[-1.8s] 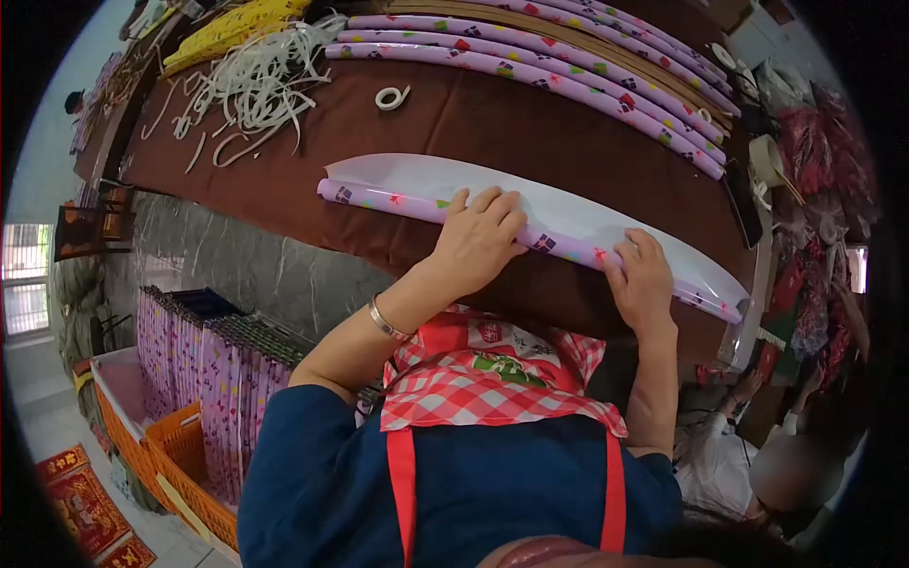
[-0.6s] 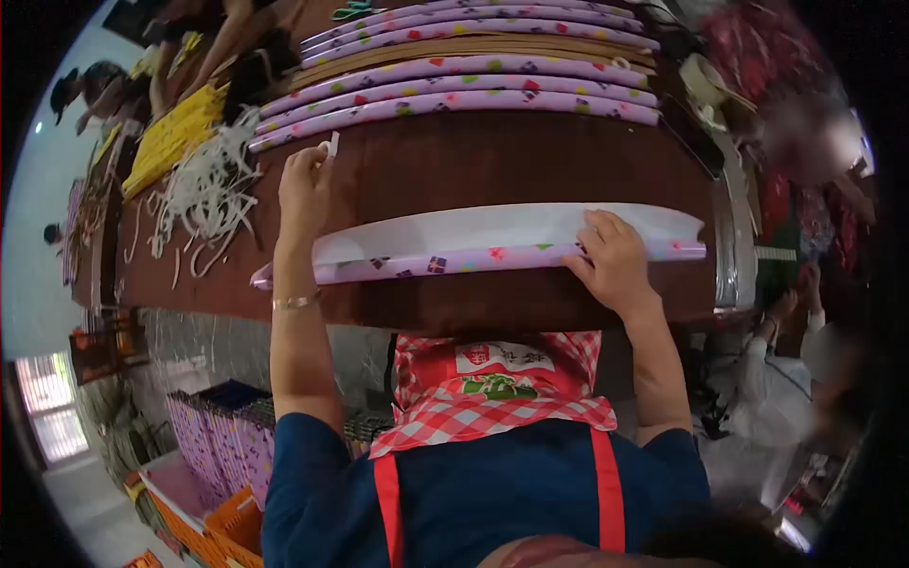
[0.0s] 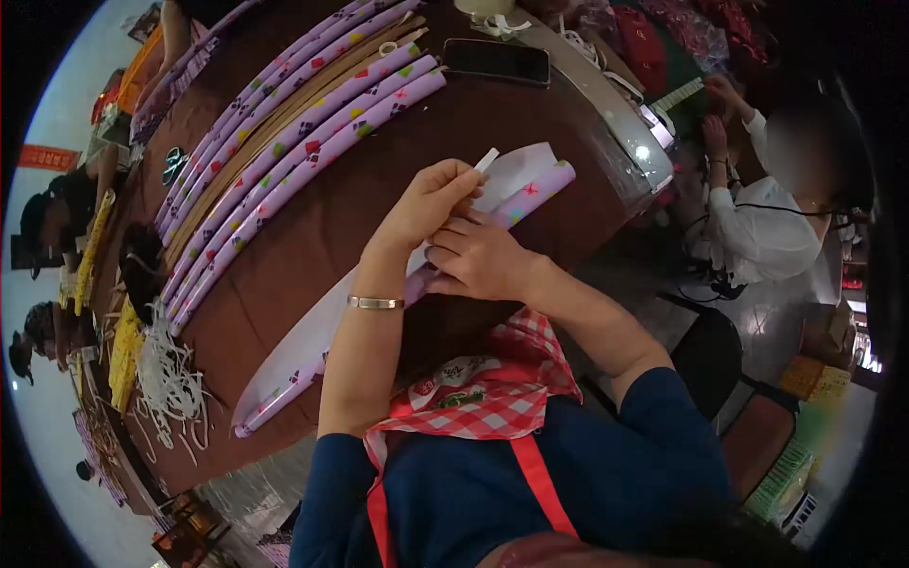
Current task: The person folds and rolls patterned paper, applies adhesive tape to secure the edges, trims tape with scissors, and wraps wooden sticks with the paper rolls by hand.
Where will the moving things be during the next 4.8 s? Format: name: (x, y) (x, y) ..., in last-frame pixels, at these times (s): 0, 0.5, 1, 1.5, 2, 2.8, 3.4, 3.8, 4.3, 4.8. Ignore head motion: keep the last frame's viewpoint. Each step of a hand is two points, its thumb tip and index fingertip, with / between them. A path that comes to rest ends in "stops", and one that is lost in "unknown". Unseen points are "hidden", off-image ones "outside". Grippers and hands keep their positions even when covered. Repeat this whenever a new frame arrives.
purple patterned wrapping paper roll: (412, 284) (425, 258) (422, 260) (425, 262) (426, 253) (415, 244) (415, 243) (415, 245) (408, 257) (406, 269)
small white tape roll: (474, 173) (477, 178) (475, 177) (473, 191) (413, 228) (380, 245) (381, 243) (379, 244) (370, 251) (371, 252)
left hand: (473, 174)/(482, 186) (475, 186)/(483, 181) (477, 185)/(474, 188) (477, 198)/(473, 207) (414, 245)/(415, 244) (382, 253)/(380, 259) (384, 252)/(380, 258) (386, 254)/(378, 260) (382, 251)/(372, 261) (384, 245)/(372, 255)
right hand: (434, 281)/(437, 259) (506, 169)/(506, 159) (512, 162)/(515, 161) (526, 148)/(528, 152) (531, 147)/(533, 145) (537, 137)/(542, 142) stops

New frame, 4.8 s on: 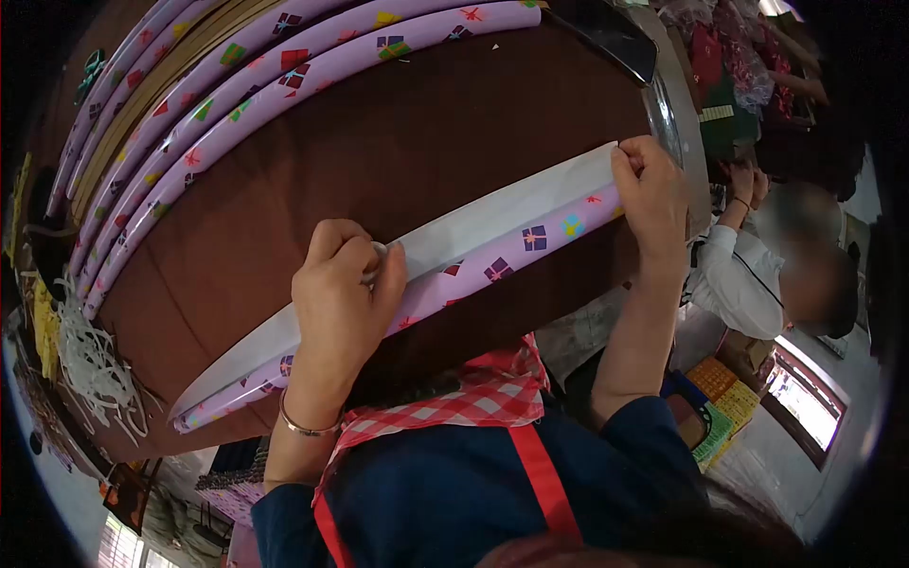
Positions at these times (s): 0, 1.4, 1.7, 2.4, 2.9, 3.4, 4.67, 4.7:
right hand: (618, 151)/(623, 151) (628, 158)/(629, 151) (622, 159)/(626, 150) (616, 155)/(618, 155) (617, 158)/(621, 154) (615, 158)/(621, 151) (610, 165)/(620, 167) (603, 171)/(615, 174)

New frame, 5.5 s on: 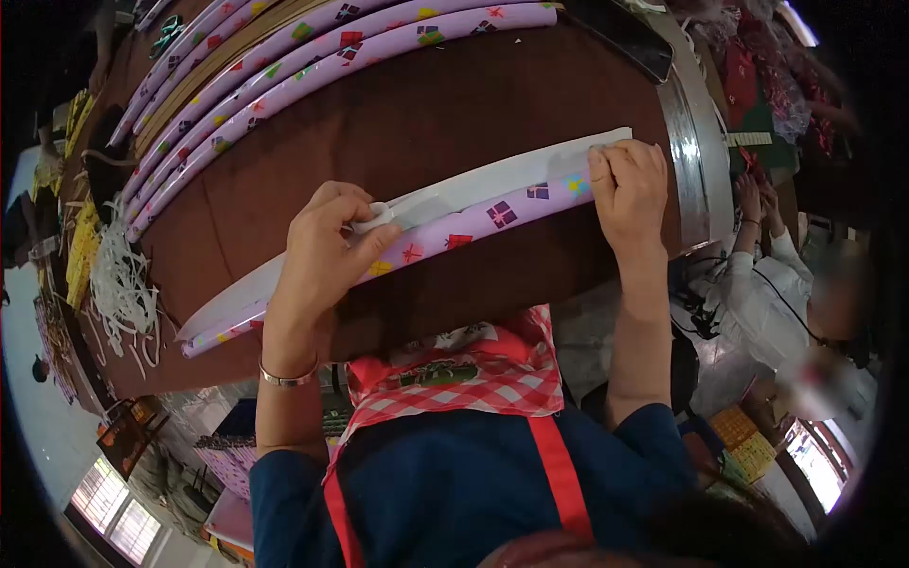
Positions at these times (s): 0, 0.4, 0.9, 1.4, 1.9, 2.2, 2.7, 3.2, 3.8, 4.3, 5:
purple patterned wrapping paper roll: (423, 239) (398, 248) (381, 252) (384, 247) (383, 249) (346, 264) (337, 265) (334, 265) (331, 265) (330, 268) (289, 277)
small white tape roll: (371, 217) (288, 270) (247, 270) (271, 114) (208, 193) (216, 302) (217, 307) (223, 301) (226, 298) (227, 297) (222, 304)
left hand: (386, 229)/(365, 226) (315, 284)/(299, 274) (245, 261)/(253, 269) (227, 98)/(282, 98) (173, 197)/(219, 176) (196, 293)/(214, 292) (226, 297)/(228, 300) (232, 288)/(228, 299) (233, 288)/(228, 297) (233, 287)/(230, 297) (230, 302)/(225, 303)
right hand: (591, 154)/(601, 160) (593, 154)/(600, 155) (531, 174)/(538, 167) (457, 226)/(454, 201) (457, 226)/(456, 203) (459, 225)/(455, 202) (458, 221)/(456, 198) (459, 220)/(457, 199) (460, 220)/(458, 199) (439, 253)/(433, 213) (276, 318)/(242, 301)

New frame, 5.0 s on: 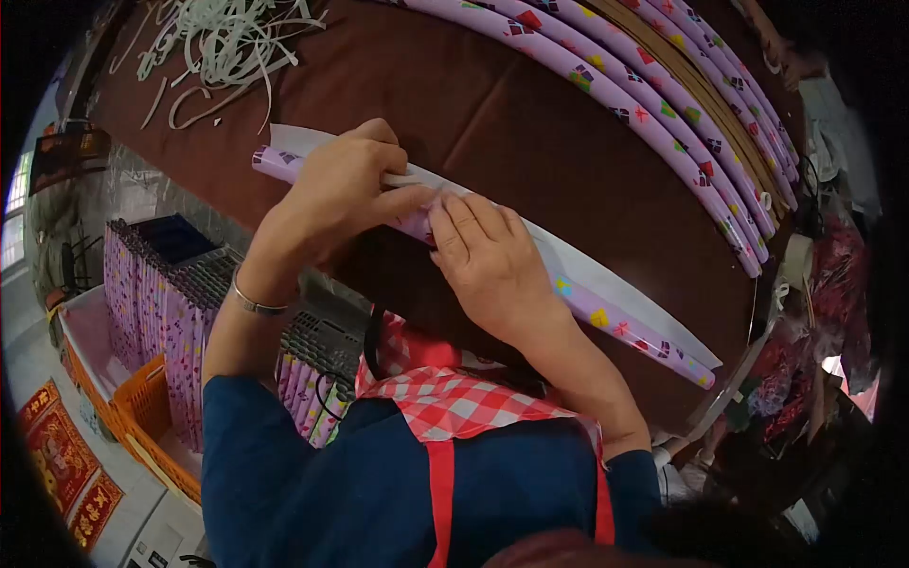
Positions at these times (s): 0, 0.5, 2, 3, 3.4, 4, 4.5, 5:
purple patterned wrapping paper roll: (528, 256) (439, 216) (431, 217) (451, 205) (451, 203) (453, 202) stops
small white tape roll: (399, 179) (301, 146) (296, 138) (259, 133) (250, 125) (250, 127) (253, 125) (258, 120)
left hand: (421, 192)/(396, 178) (311, 152)/(292, 146) (312, 136)/(292, 137) (279, 140)/(263, 138) (266, 126)/(252, 129) (265, 125)/(253, 125) (267, 123)/(253, 121) (268, 123)/(255, 116)
right hand: (443, 256)/(439, 209) (442, 254)/(437, 209) (443, 250)/(431, 201) (345, 208)/(328, 158) stops

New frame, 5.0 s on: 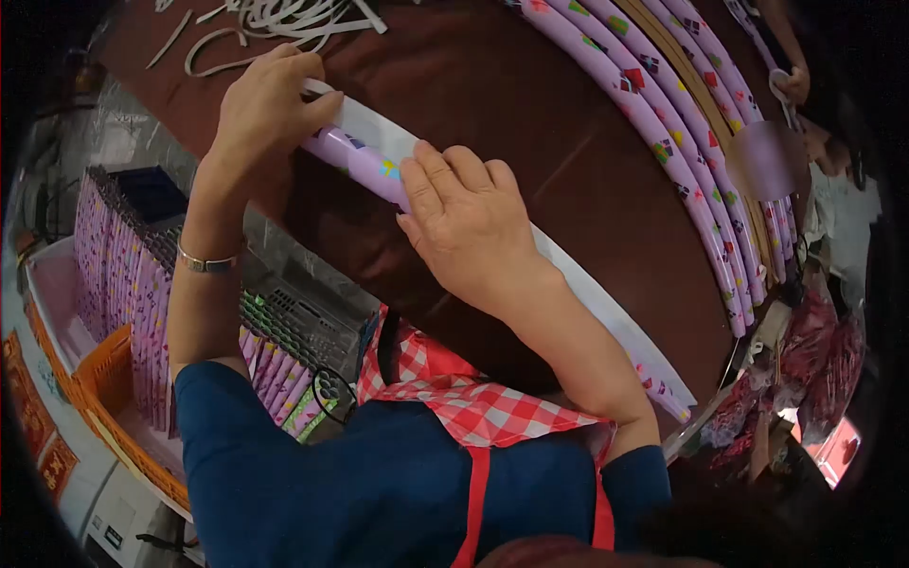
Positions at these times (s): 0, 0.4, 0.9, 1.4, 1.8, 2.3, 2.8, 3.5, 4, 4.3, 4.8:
purple patterned wrapping paper roll: (543, 250) (570, 303) (582, 289) (549, 279) (540, 279) (550, 272) (539, 266) (543, 277) (502, 281) (519, 304) (523, 274)
small white tape roll: (315, 88) (294, 69) (296, 65) (302, 83) (325, 105) (309, 95) (309, 98) (315, 107) (309, 124) (301, 127) (294, 102)
green-handled scissors: hidden outside outside outside outside outside outside outside outside outside (799, 81)
left hand: (329, 94)/(311, 81) (313, 71)/(291, 63) (320, 68)/(297, 55) (326, 85)/(311, 54) (336, 115)/(312, 77) (324, 95)/(313, 66) (326, 97)/(308, 70) (330, 106)/(316, 83) (323, 130)/(310, 108) (315, 131)/(301, 109) (316, 92)/(301, 78)
right hand: (413, 223)/(411, 164) (468, 248)/(479, 217) (554, 316)/(569, 293) (551, 331)/(581, 310) (545, 315)/(565, 285) (710, 359)/(720, 356) (729, 315)/(742, 305) (749, 250)/(763, 242) outside/(686, 10) (684, 3)/(689, 10) (810, 147)/(805, 134)

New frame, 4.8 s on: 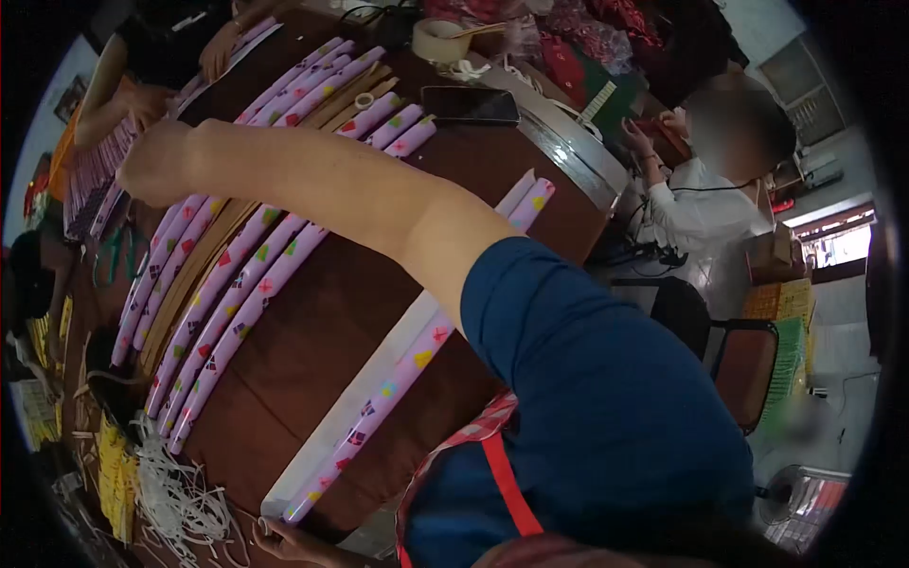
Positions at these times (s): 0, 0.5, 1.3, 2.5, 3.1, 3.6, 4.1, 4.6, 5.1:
purple patterned wrapping paper roll: (402, 362) (369, 316) (351, 316) (357, 323) (352, 332) (357, 388) (334, 457) (316, 486) (312, 497)
green-handled scissors: (118, 244) (332, 319) (331, 291) (337, 302) (343, 310) (368, 262) (224, 409) (236, 533) (244, 541)
right hand: (160, 191)/(159, 186) (310, 258)/(307, 252) (335, 227)/(329, 216) (337, 296)/(329, 278) (348, 299)/(340, 277) (367, 266)/(354, 211) (244, 396)/(195, 387) (243, 523)/(218, 533) (238, 541)/(229, 543)

